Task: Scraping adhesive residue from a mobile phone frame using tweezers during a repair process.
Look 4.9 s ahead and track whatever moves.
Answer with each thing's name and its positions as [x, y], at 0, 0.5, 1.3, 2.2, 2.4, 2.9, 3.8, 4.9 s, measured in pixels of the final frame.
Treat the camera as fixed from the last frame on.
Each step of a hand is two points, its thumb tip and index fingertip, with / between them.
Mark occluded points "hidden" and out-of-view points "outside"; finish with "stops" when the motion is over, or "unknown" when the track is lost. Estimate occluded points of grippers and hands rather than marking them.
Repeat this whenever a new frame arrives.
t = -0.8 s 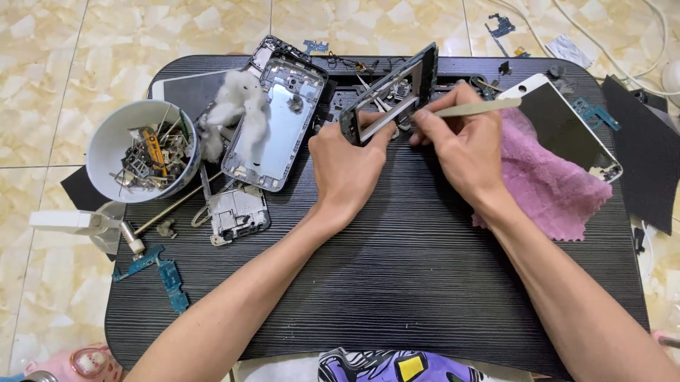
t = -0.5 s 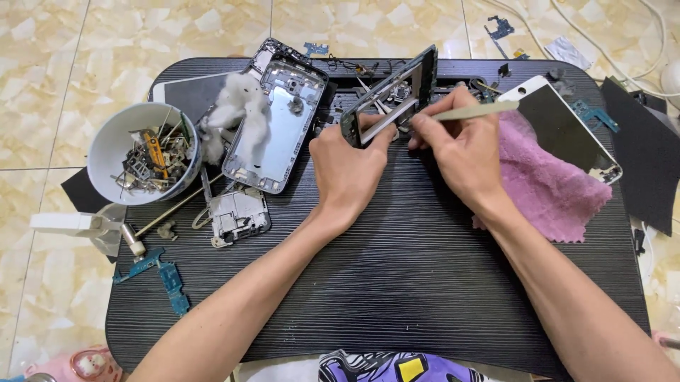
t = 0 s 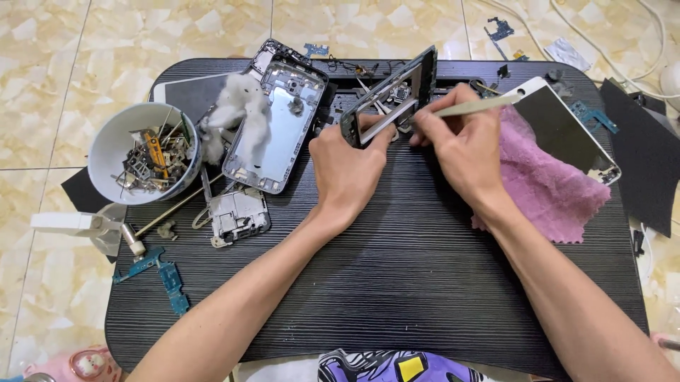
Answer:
dark gray phone frame: [390, 97] [384, 90] [361, 74] [357, 50] [377, 66] [407, 94] [368, 102] [374, 108]
metal tweezers: [467, 107] [491, 103] [475, 117] [472, 117] [473, 117] [473, 114] [468, 122] [467, 116]
left hand: [386, 130]/[386, 124] [383, 119]/[380, 110] [372, 108]/[369, 90] [369, 72]/[371, 73] [385, 85]/[384, 85] [368, 93]/[434, 115] [356, 82]/[389, 108] [374, 98]/[403, 100]
right hand: [419, 113]/[422, 114] [441, 98]/[446, 101] [449, 88]/[451, 88] [445, 90]/[444, 91] [442, 89]/[437, 89] [428, 106]/[437, 83] [432, 97]/[434, 101] [419, 112]/[439, 107]

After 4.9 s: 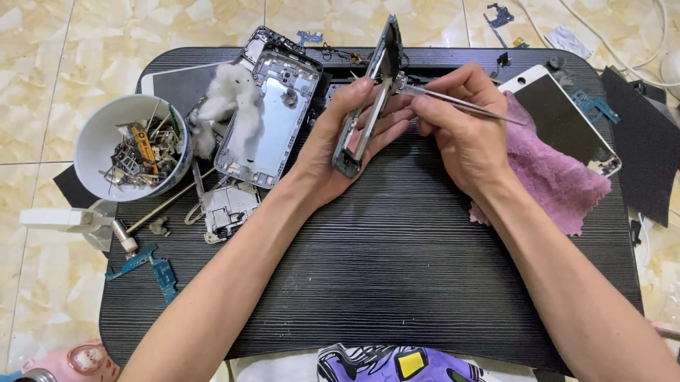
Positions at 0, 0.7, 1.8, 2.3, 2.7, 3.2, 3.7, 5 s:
metal tweezers: [464, 104] [456, 69] [443, 48] [450, 49] [444, 52] [441, 51] [447, 51] [441, 50]
left hand: [368, 85]/[399, 87] [366, 94]/[404, 88] [375, 92]/[399, 89] [376, 90]/[396, 86] [373, 92]/[395, 87] [381, 95]/[396, 92] [374, 92]/[399, 88] [369, 92]/[400, 83]
right hand: [415, 101]/[436, 94] [419, 77]/[421, 78] [406, 65]/[406, 71] [408, 67]/[408, 69] [402, 70]/[401, 72] [402, 70]/[401, 74] [407, 65]/[408, 69] [403, 68]/[403, 78]

